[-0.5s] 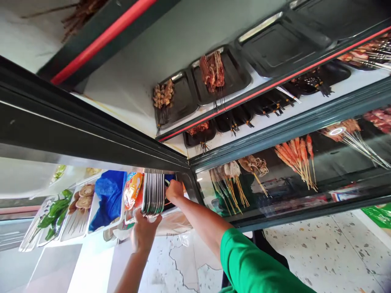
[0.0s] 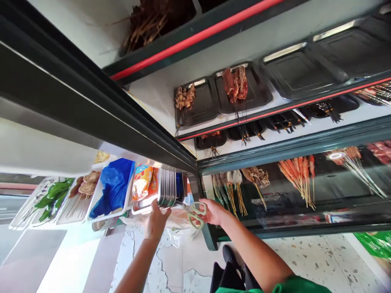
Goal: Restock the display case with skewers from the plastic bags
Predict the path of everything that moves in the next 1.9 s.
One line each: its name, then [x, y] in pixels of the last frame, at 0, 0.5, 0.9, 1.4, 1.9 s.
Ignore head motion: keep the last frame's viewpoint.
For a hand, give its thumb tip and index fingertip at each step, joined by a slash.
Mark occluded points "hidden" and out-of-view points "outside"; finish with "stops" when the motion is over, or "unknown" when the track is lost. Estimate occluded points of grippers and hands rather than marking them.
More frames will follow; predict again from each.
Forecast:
printed plastic bag of skewers: [173, 220] [160, 225] outside outside hidden
green-handled scissors: [194, 213] [234, 243] outside hidden outside
stack of metal trays: [160, 189] [159, 188] [154, 196] stops
left hand: [167, 208]/[158, 200] [163, 213]/[152, 207] [50, 270]/[58, 280] outside unknown
right hand: [200, 201]/[202, 207] [243, 236]/[235, 241] outside unknown

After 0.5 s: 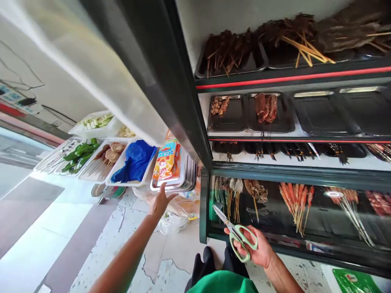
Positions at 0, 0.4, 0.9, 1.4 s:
printed plastic bag of skewers: [171, 203] [112, 257] outside outside
green-handled scissors: [235, 232] [206, 260] outside [43, 231]
left hand: [176, 194]/[167, 187] [111, 203]/[109, 213] outside outside
right hand: [244, 229]/[236, 231] [210, 263]/[201, 258] outside [38, 267]/[46, 222]

